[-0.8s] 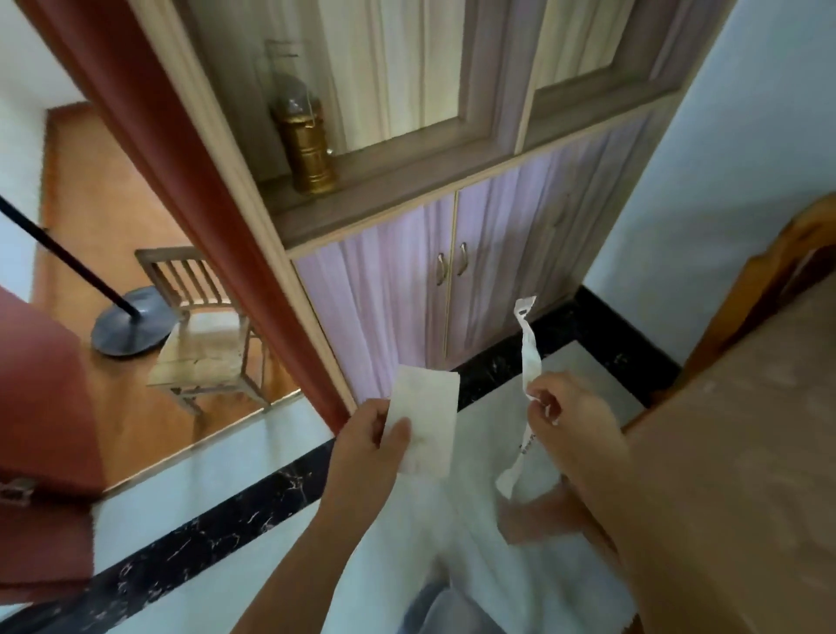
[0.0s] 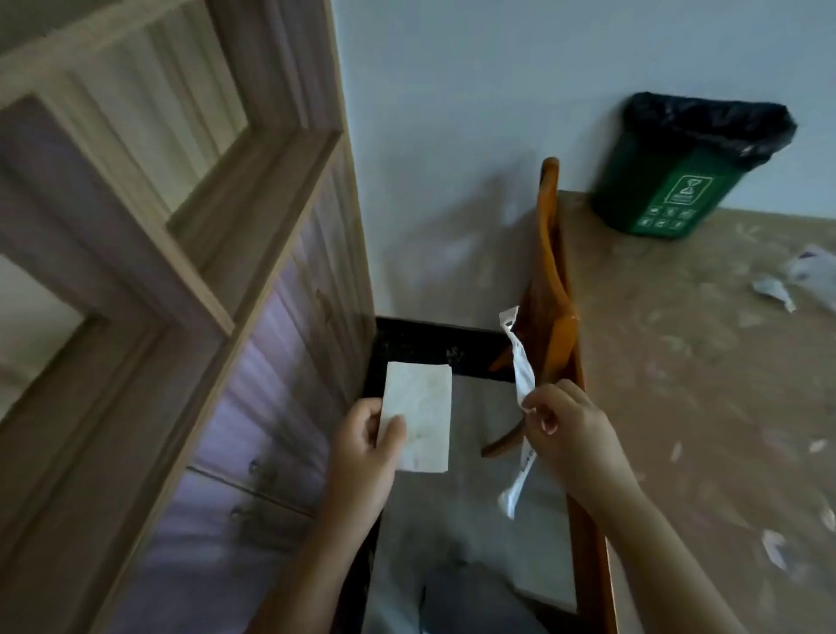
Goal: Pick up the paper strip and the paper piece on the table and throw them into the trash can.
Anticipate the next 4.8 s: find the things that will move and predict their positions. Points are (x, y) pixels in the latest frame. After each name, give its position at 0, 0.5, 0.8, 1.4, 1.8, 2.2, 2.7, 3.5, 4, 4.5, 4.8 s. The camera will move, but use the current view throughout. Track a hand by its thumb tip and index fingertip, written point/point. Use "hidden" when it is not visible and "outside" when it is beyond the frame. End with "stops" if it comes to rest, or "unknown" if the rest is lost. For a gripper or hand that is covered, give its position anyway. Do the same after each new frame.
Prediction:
white rectangular paper piece: (417, 417) (539, 243) (573, 207) (616, 131) (622, 132) (652, 116) (689, 149) stops
long twisted white paper strip: (525, 408) (650, 281) (689, 246) (733, 141) (721, 152) (716, 150) (741, 142) stops
clear plastic wrapper with pink label: (815, 273) (815, 273) (815, 273) (815, 273) (815, 273) (815, 273) (815, 273) (815, 273) (815, 273) outside outside
left hand: (405, 412)/(405, 417) (547, 210)/(548, 208) (583, 165)/(580, 166) (619, 87)/(622, 81) (625, 86)/(626, 82) (651, 74)/(659, 64) (702, 93)/(706, 91) (716, 249)/(725, 246) (758, 276)/(762, 270) (762, 291)/(769, 284) (751, 288)/(757, 291)
right hand: (532, 419)/(525, 408) (662, 265)/(659, 254) (699, 219)/(698, 209) (736, 102)/(732, 98) (716, 117)/(715, 116) (721, 114)/(724, 117) (740, 150)/(746, 147) (795, 303)/(802, 301) outside outside outside

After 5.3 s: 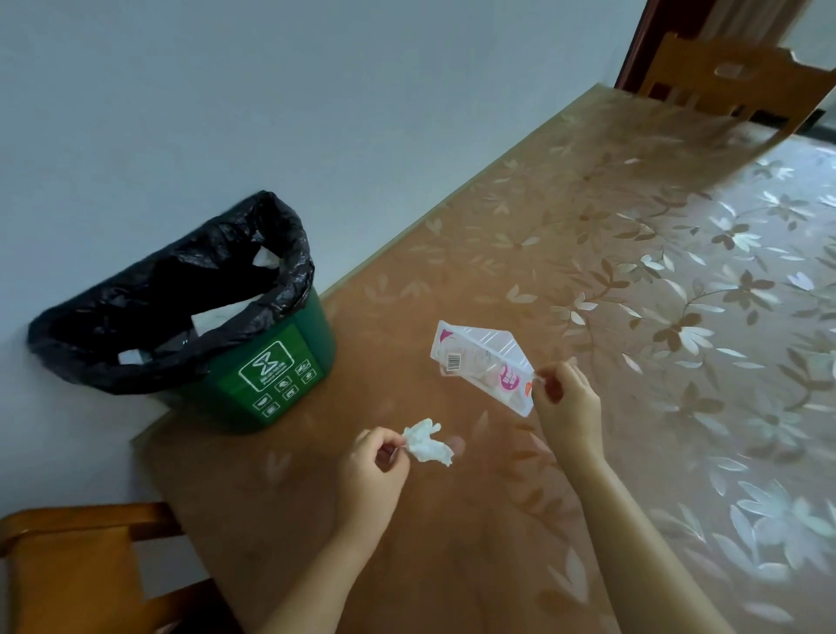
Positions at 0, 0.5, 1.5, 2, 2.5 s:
small crumpled white tissue: (426, 443) (289, 594) outside outside outside
clear plastic wrapper with pink label: (485, 366) (410, 549) outside (42, 323) (137, 312)
left hand: (400, 454)/(405, 451) (255, 604)/(253, 604) outside outside outside
right hand: (540, 384)/(534, 382) (489, 588)/(482, 597) outside (147, 324)/(118, 315) (194, 261)/(173, 258)

